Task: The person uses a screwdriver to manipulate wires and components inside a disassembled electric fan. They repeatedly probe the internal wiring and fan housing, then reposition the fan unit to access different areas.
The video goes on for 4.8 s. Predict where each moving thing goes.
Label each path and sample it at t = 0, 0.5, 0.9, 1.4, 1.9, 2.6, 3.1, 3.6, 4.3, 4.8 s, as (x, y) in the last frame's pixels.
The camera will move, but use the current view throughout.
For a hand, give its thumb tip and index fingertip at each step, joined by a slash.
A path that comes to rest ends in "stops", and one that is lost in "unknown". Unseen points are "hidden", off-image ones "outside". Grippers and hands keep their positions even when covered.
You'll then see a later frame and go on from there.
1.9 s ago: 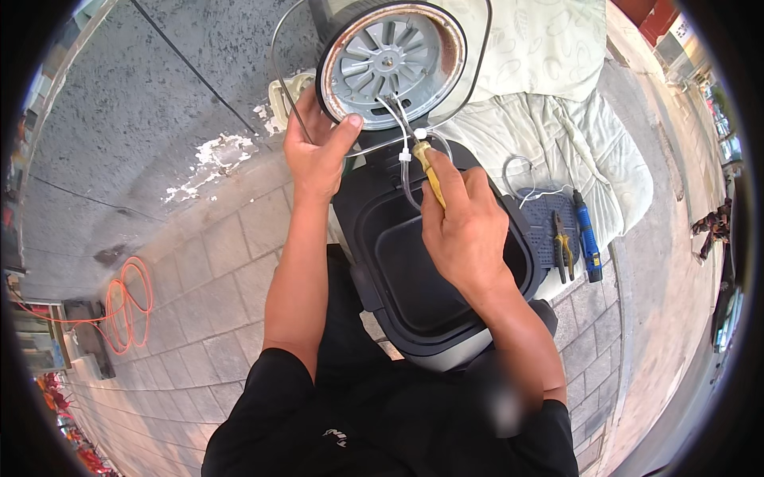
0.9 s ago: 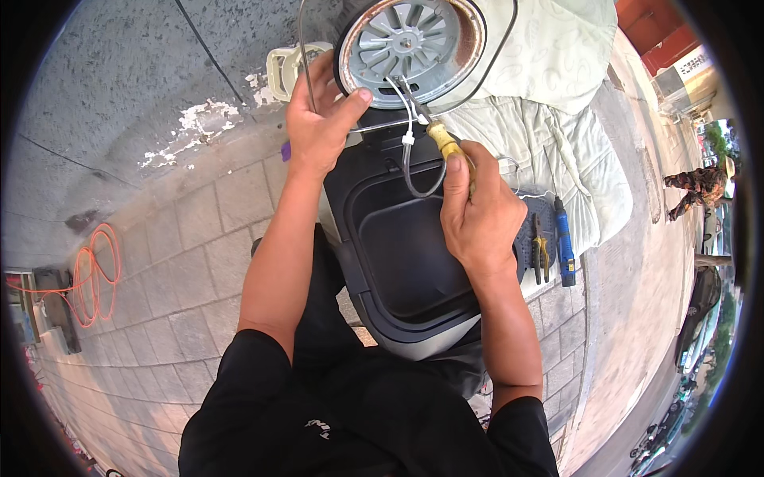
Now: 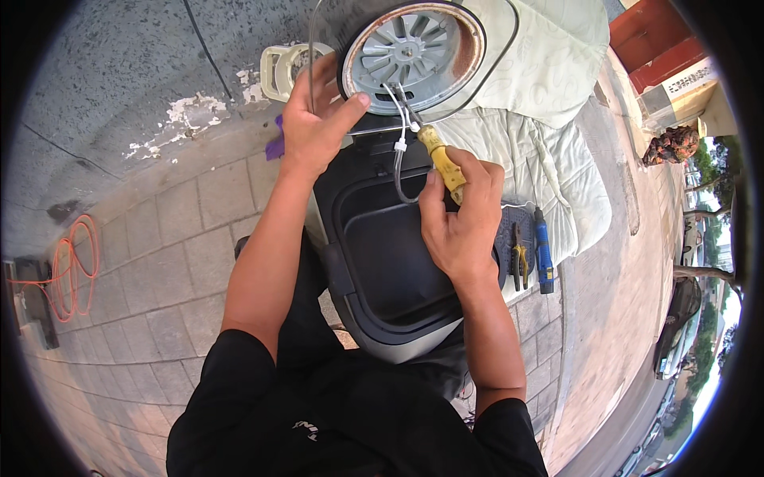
yellow-handled screwdriver: (429, 137) (430, 137) (427, 139) (430, 141) (430, 143) (443, 154) (462, 184) (456, 222) (470, 153) (456, 155)
left hand: (365, 96)/(333, 58) (367, 96)/(335, 56) (367, 95)/(336, 55) (368, 96)/(338, 55) (367, 95)/(338, 55) (367, 96)/(337, 56) (345, 115)/(299, 88) (386, 144)/(393, 128) (389, 140)/(396, 133) (395, 149)/(400, 138)
right hand: (428, 179)/(455, 147) (441, 170)/(466, 148) (434, 182)/(452, 159) (436, 179)/(451, 152) (436, 180)/(437, 159) (447, 195)/(452, 173) (462, 228)/(470, 209) (457, 268)/(471, 250) (429, 103)/(435, 104) (410, 100)/(423, 102)

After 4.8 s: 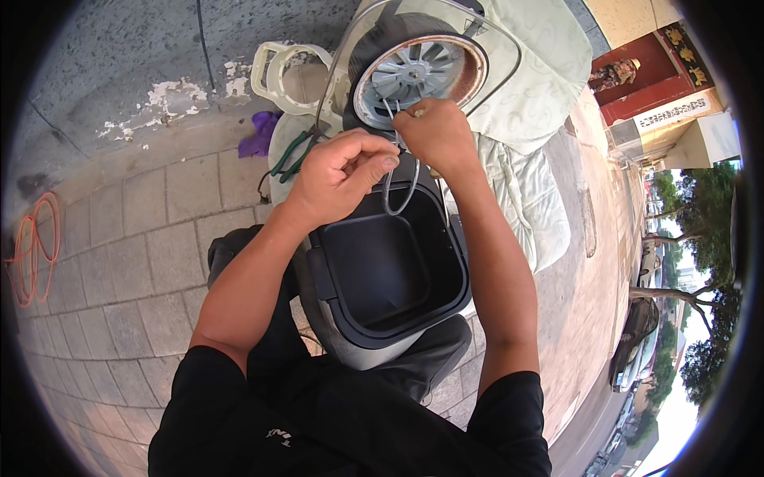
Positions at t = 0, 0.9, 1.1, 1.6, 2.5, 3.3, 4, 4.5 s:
yellow-handled screwdriver: (437, 174) (435, 212) (435, 222) (484, 233) (458, 236) (440, 240) (433, 207) (418, 175)
small metal clip: hidden (382, 253) (370, 228) stops
left hand: (386, 163)/(392, 153) (404, 167)/(409, 158) (398, 161)/(403, 158) (391, 157)/(398, 159) (389, 165)/(395, 167) (386, 169)/(391, 167) (350, 131)/(350, 127) (371, 112)/(316, 46)
right hand: (402, 118)/(412, 121) (388, 265)/(394, 254) (428, 228)/(427, 208) (539, 261)/(525, 245) (474, 265)/(479, 245) (459, 256)/(444, 248) (453, 224)/(424, 227) (437, 187)/(414, 205)

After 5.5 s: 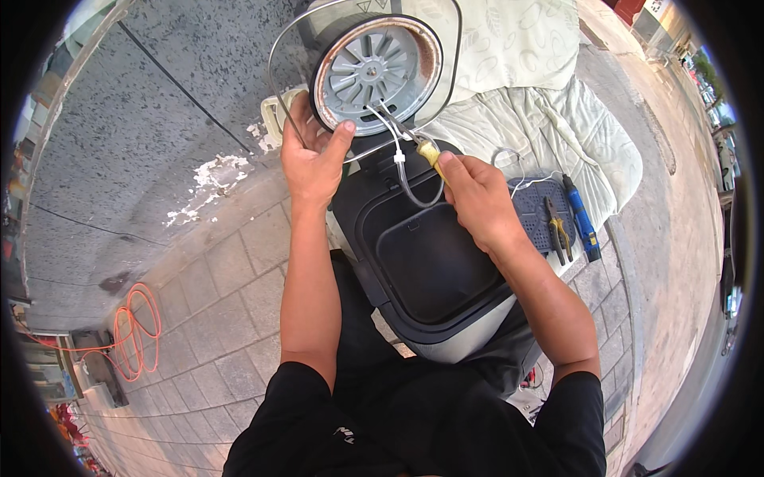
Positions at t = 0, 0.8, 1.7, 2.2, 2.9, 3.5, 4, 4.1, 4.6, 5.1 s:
right hand: (444, 153)/(440, 179) (454, 153)/(446, 157) (464, 156)/(461, 153) (445, 163)/(455, 155) (436, 171)/(452, 162) (429, 181)/(447, 178) (432, 173)/(438, 184) (444, 156)/(426, 195) (430, 165)/(433, 184) (426, 178)/(448, 172)

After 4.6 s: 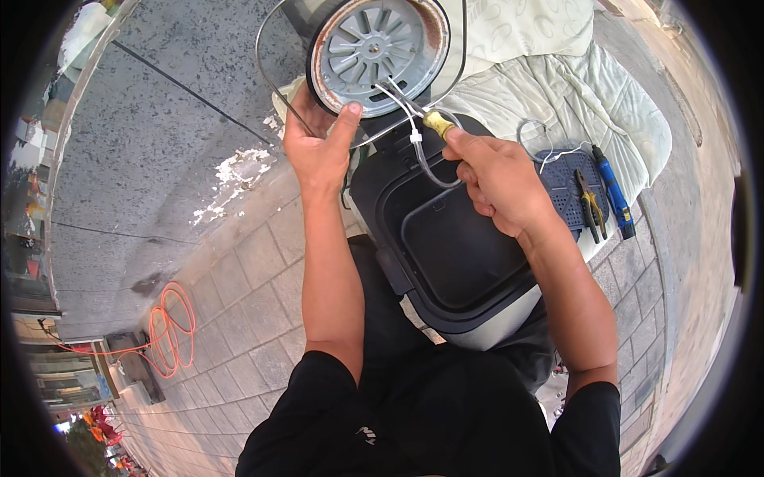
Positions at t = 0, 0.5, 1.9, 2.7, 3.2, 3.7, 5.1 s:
yellow-handled screwdriver: (433, 120) (433, 126) (475, 71) (472, 68) (472, 71) (471, 72) (463, 65)
left hand: (357, 105)/(319, 77) (359, 107)/(317, 79) (353, 105)/(313, 81) (352, 105)/(315, 80) (352, 107)/(313, 82) (352, 107)/(314, 81) (381, 17)/(377, 3)
right hand: (448, 140)/(454, 161) (444, 154)/(467, 147) (492, 90)/(500, 93) (489, 85)/(496, 92) (485, 89)/(486, 94) (478, 89)/(478, 85) (477, 73)/(464, 86)

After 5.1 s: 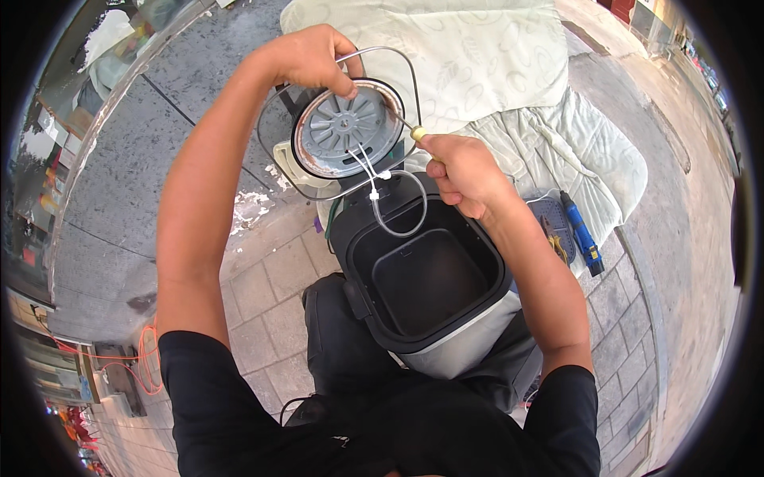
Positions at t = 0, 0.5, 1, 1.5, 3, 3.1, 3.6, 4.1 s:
left hand: (351, 98)/(351, 83) (347, 97)/(350, 82) (347, 94)/(348, 81) (357, 94)/(352, 81) (363, 71)/(351, 65) (364, 70)/(353, 65) (349, 25)/(335, 8) (390, 139)/(373, 115)
right hand: (427, 140)/(419, 151) (425, 155)/(426, 129) (426, 150)/(446, 127) (430, 149)/(439, 134) (434, 140)/(442, 122) (436, 144)/(445, 126) (427, 155)/(437, 125) (421, 149)/(443, 118)

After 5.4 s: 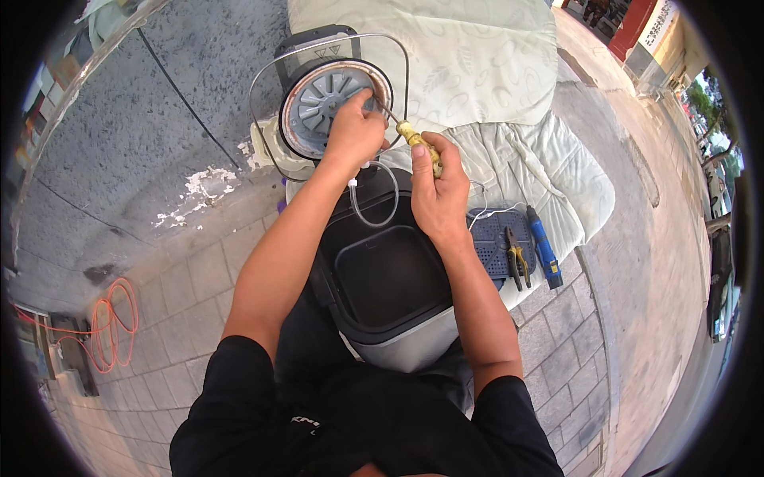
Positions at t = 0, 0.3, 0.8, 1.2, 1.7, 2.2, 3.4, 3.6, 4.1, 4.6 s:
yellow-handled screwdriver: (405, 130) (406, 136) (412, 155) (453, 224) (498, 265) (502, 268) (503, 271) (497, 274) (496, 273) (490, 285)
small metal clip: (371, 246) (371, 246) (371, 246) (371, 246) (371, 246) hidden hidden hidden hidden (399, 244)
left hand: (377, 119)/(370, 93) (379, 123)/(370, 96) (378, 134)/(370, 103) (404, 204)/(405, 156) (358, 259)/(357, 249) (366, 246)/(356, 244) (381, 251)/(371, 249) (377, 244)/(374, 238) (363, 241)/(365, 233) (393, 236)/(391, 232)
right hand: (417, 150)/(423, 139) (414, 161)/(421, 144) (421, 194)/(429, 169) (467, 269)/(475, 234) (512, 317)/(513, 275) (515, 315)/(518, 278) (515, 315)/(516, 282) (511, 316)/(511, 284) (511, 314)/(510, 282) (505, 323)/(506, 292)

